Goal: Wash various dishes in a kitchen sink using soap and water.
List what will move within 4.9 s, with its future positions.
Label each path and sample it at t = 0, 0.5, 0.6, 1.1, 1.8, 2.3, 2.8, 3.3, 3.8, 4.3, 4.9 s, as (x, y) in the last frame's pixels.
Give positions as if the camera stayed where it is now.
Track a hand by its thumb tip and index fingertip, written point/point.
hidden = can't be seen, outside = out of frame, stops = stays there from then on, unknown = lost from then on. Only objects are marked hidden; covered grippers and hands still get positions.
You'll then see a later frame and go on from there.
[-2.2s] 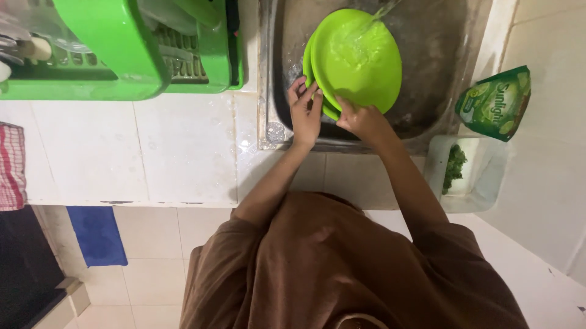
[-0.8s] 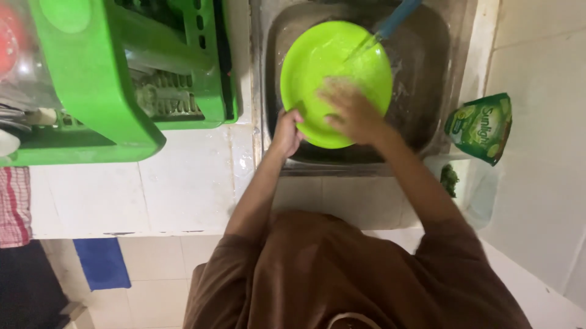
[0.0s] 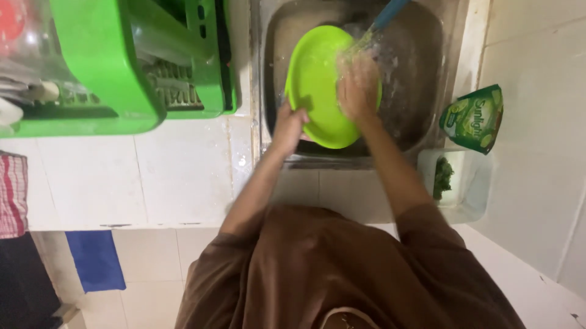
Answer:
lime green plastic plate: (328, 84) (357, 95) (362, 87) (365, 54) (368, 56) (344, 64) (351, 72) (361, 70) (358, 63) (344, 66) (345, 95)
left hand: (302, 116)/(299, 90) (353, 156)/(362, 109) (383, 148)/(382, 94) (341, 89)/(321, 63) (352, 86)/(339, 54) (295, 62)/(311, 69) (300, 70)/(315, 81) (308, 64)/(326, 69) (309, 59)/(324, 64) (300, 57)/(314, 64) (340, 134)/(322, 128)
right hand: (329, 95)/(325, 65) (410, 86)/(385, 77) (416, 89)/(395, 78) (416, 88)/(400, 68) (417, 89)/(397, 68) (377, 52)/(384, 38) (366, 33)/(370, 20) (349, 43)/(350, 24) (368, 20)/(372, 9) (321, 57)/(321, 29) (402, 77)/(377, 84)

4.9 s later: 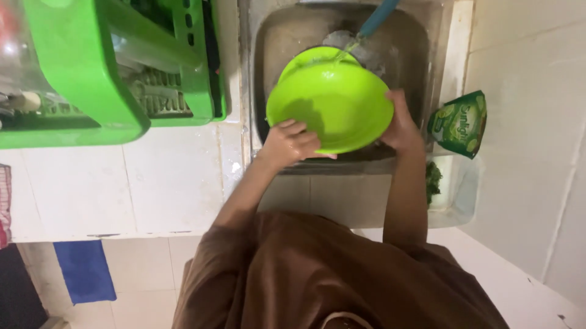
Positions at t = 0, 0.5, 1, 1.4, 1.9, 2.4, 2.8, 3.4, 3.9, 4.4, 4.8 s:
lime green plastic plate: (331, 107) (350, 93) (334, 98) (339, 97) (332, 95) (342, 100) (327, 94) (341, 101) (317, 100) (331, 108) (332, 114)
left hand: (326, 145)/(308, 139) (299, 92)/(296, 90) (287, 91)/(298, 97) (288, 93)/(304, 99) (285, 91)/(298, 95) (291, 95)/(300, 101) (283, 92)/(291, 99) (290, 95)/(303, 104) (277, 96)/(293, 109) (292, 105)/(300, 110) (336, 147)/(326, 101)
right hand: (386, 90)/(362, 95) (389, 123)/(389, 102) (310, 120)/(307, 88) (323, 93)/(330, 65) (315, 108)/(309, 80) (312, 103)/(321, 72) (308, 120)/(299, 91) (316, 108)/(317, 79) (325, 112)/(315, 89) (325, 88)/(335, 68) (367, 102)/(338, 96)

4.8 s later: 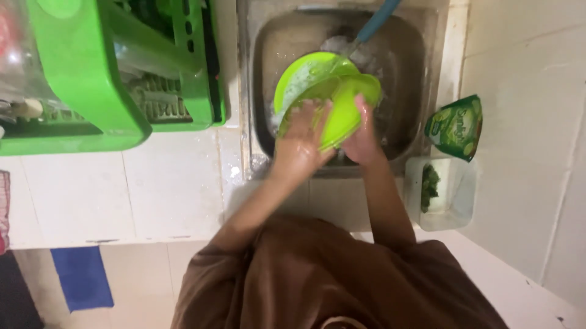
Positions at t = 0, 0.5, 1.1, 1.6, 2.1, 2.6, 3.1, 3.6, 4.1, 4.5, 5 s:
lime green plastic plate: (330, 111) (348, 75) (343, 77) (332, 72) (312, 104) (342, 89) (335, 99) (341, 104) (338, 95) (333, 95) (331, 95)
left hand: (334, 144)/(324, 98) (332, 90)/(316, 56) (377, 111)/(382, 79) (300, 96)/(275, 82) (284, 90)/(287, 109) (289, 96)/(276, 76) (302, 111)/(303, 104) (292, 95)/(297, 96) (289, 94)/(294, 95) (286, 94)/(294, 95) (283, 95)/(290, 98)
right hand: (364, 100)/(336, 94) (397, 103)/(379, 85) (392, 102)/(374, 84) (381, 104)/(362, 86) (354, 50)/(338, 56) (381, 104)/(397, 73) (349, 101)/(376, 70) (312, 97)/(325, 69) (321, 93)/(321, 61) (309, 111)/(304, 81) (314, 106)/(313, 82)

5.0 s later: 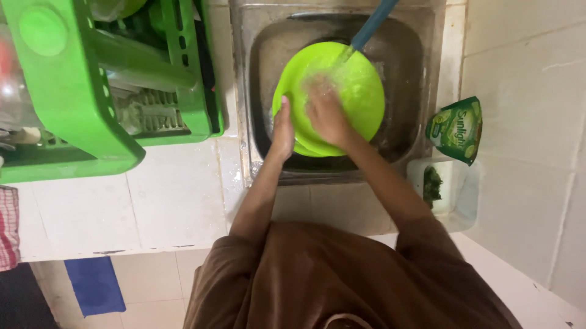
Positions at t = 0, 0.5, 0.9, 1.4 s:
lime green plastic plate: (331, 97) (323, 103) (334, 101) (316, 96)
left hand: (282, 99)/(290, 101) (282, 100)/(286, 101) (289, 99)/(289, 103) (293, 112)/(291, 96)
right hand: (314, 109)/(311, 85) (329, 100)/(335, 73) (323, 90)/(336, 64) (298, 101)/(313, 77)

